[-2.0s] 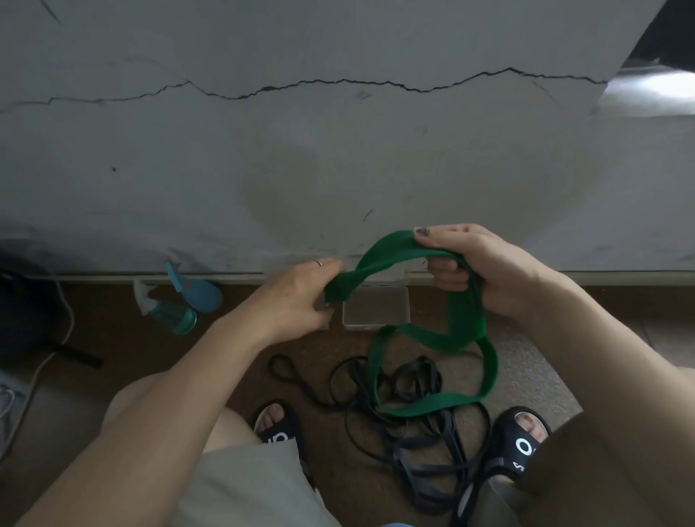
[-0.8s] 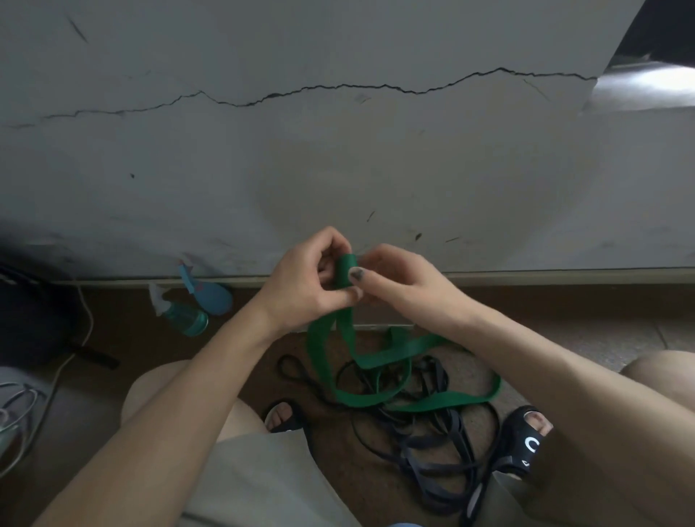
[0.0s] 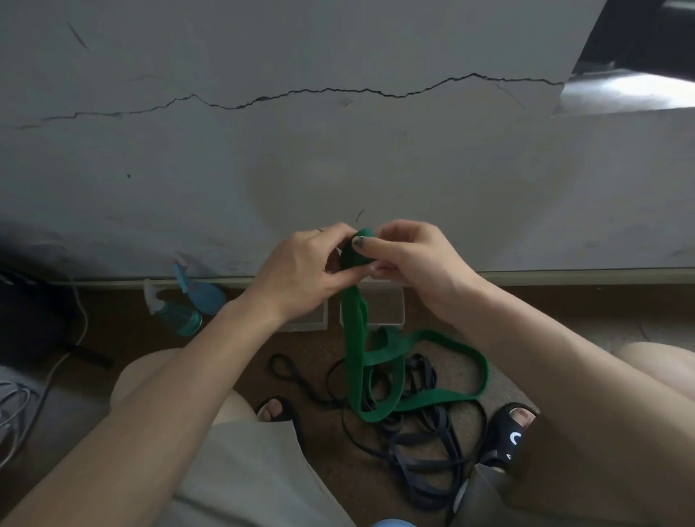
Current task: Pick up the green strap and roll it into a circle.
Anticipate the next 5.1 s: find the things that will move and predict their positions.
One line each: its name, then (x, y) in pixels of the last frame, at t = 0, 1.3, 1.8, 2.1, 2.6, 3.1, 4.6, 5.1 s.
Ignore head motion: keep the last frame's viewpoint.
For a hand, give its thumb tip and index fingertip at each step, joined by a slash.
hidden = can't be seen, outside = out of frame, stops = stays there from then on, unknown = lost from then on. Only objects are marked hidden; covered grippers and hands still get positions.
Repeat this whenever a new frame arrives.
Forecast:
green strap: (354, 315) (360, 294) (365, 299) (367, 299) (362, 297) (345, 299) (351, 309) (357, 301)
left hand: (372, 267)/(360, 246) (374, 251)/(366, 232) (370, 268)/(363, 244) (374, 266)/(368, 235) (373, 263)/(367, 238) (362, 264)/(354, 244) (368, 275)/(357, 258) (370, 265)/(360, 247)
right hand: (358, 242)/(365, 244) (374, 230)/(392, 241) (360, 248)/(380, 261) (364, 243)/(376, 257) (368, 241)/(359, 250) (359, 248)/(374, 245) (348, 263)/(365, 277) (357, 247)/(346, 262)

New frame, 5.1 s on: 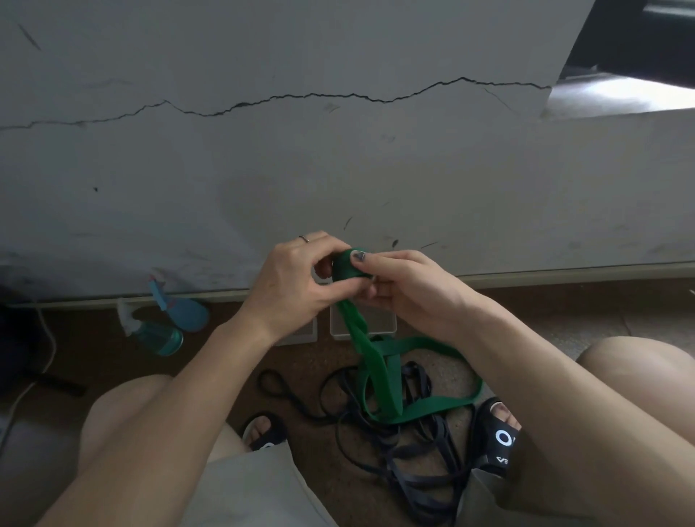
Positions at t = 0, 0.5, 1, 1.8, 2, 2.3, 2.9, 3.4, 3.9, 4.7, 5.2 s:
green strap: (354, 319) (359, 319) (360, 322) (349, 301) (354, 300) (365, 306) (348, 307) (352, 308) (362, 324) (373, 350) (376, 347)
left hand: (367, 280)/(354, 261) (371, 284)/(358, 260) (370, 287)/(357, 260) (356, 272)/(357, 255) (349, 271)/(347, 255) (341, 305)/(341, 274) (340, 291)/(334, 314) (336, 314)/(331, 312) (339, 321)/(334, 302) (359, 348)/(358, 314) (356, 337)/(354, 307)
right hand: (351, 261)/(340, 278) (354, 265)/(349, 276) (350, 269)/(360, 274) (362, 227)/(316, 262) (356, 235)/(329, 308) (338, 275)/(331, 308) (334, 311)/(351, 294) (349, 330)/(347, 289) (336, 307)/(324, 307) (324, 325)/(337, 319) (326, 313)/(331, 312)

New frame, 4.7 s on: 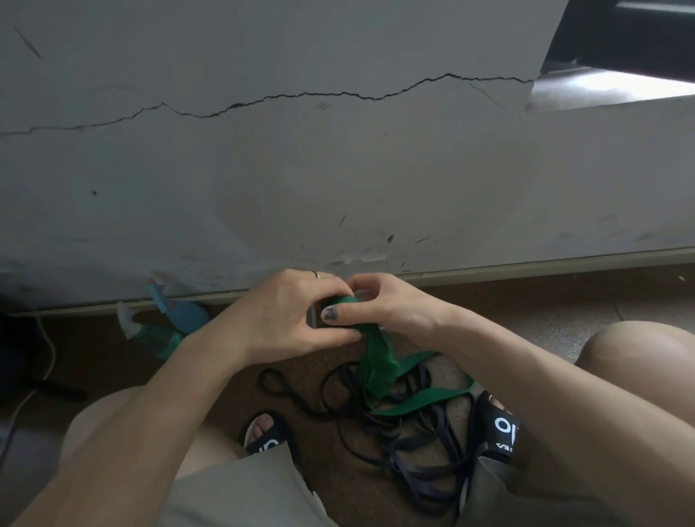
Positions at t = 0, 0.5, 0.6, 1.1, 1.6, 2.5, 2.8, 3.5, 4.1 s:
green strap: (371, 335) (374, 331) (347, 292) (350, 281) (348, 287) (362, 303) (372, 320) (373, 318) (366, 313)
left hand: (358, 333)/(356, 302) (354, 322)/(352, 295) (346, 313)/(344, 287) (327, 288)/(330, 268) (344, 296)/(340, 265) (353, 307)/(354, 282) (355, 319)/(357, 290) (357, 319)/(352, 288) (358, 316)/(358, 288)
right hand: (323, 312)/(336, 308) (325, 299)/(329, 302) (328, 310)/(331, 288) (350, 310)/(364, 296) (349, 281)/(359, 296) (347, 284)/(332, 293) (334, 297)/(345, 298) (331, 294)/(340, 294) (342, 289)/(336, 293)

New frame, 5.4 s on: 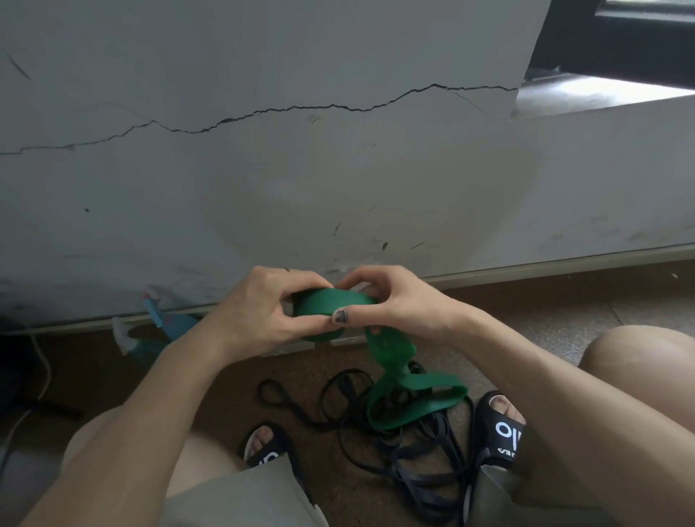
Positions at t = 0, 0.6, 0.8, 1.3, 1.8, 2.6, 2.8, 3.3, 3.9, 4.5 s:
green strap: (335, 302) (331, 303) (342, 359) (364, 340) (369, 344) (334, 307) (332, 305) (327, 302) (323, 301) (350, 334)
left hand: (343, 321)/(338, 297) (338, 319)/(340, 291) (360, 345)/(356, 316) (358, 340)/(351, 312) (355, 342)/(355, 314) (334, 319)/(330, 300) (333, 319)/(330, 297) (329, 312)/(324, 292) (329, 309)/(324, 290) (356, 344)/(351, 320)
right hand: (335, 312)/(335, 296) (336, 296)/(333, 315) (320, 324)/(342, 325) (322, 318)/(337, 317) (321, 317)/(322, 331) (333, 341)/(363, 315) (361, 335)/(362, 312) (349, 348)/(364, 319) (329, 300)/(323, 318) (323, 316)/(341, 327)

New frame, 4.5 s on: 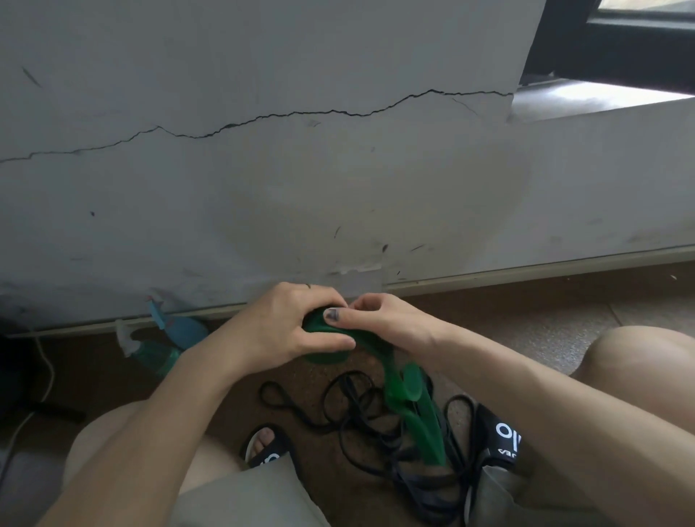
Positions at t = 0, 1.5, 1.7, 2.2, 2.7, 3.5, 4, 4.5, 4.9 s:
green strap: (350, 332) (345, 336) (353, 352) (345, 352) (347, 343) (345, 342) (328, 335) (315, 318) (325, 317)
left hand: (355, 342)/(351, 319) (350, 317)/(350, 301) (360, 340)/(352, 319) (361, 333)/(356, 314) (356, 323)/(352, 304) (351, 322)/(351, 302) (328, 320)/(332, 304) (314, 289)/(321, 282) (335, 294)/(331, 282)
right hand: (323, 315)/(342, 326) (342, 304)/(329, 320) (324, 316)/(330, 330) (333, 309)/(332, 331) (342, 304)/(327, 326) (346, 299)/(334, 323) (350, 334)/(363, 296) (356, 278)/(344, 304) (350, 288)/(348, 327)

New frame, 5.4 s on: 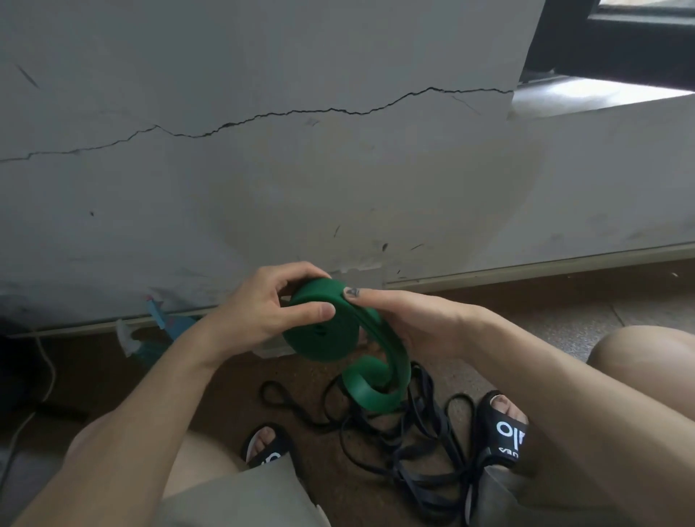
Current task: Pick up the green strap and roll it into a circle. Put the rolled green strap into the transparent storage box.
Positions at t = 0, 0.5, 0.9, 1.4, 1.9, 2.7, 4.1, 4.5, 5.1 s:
green strap: (328, 327) (337, 338) (339, 335) (332, 271) (335, 263) (340, 309) (360, 314) stops
left hand: (336, 306)/(337, 291) (345, 323)/(348, 301) (355, 312)/(351, 299) (320, 238)/(339, 247) (313, 235)/(333, 245) (338, 268)/(353, 284) (352, 299)/(340, 303) (367, 327)/(352, 312) (362, 327)/(356, 309)
right hand: (345, 295)/(329, 322) (344, 296)/(330, 324) (337, 279)/(330, 310) (365, 264)/(357, 240) (367, 261)/(367, 244) (358, 294)/(338, 276) (370, 308)/(377, 309) (368, 312)/(377, 310) (368, 314)/(382, 314)

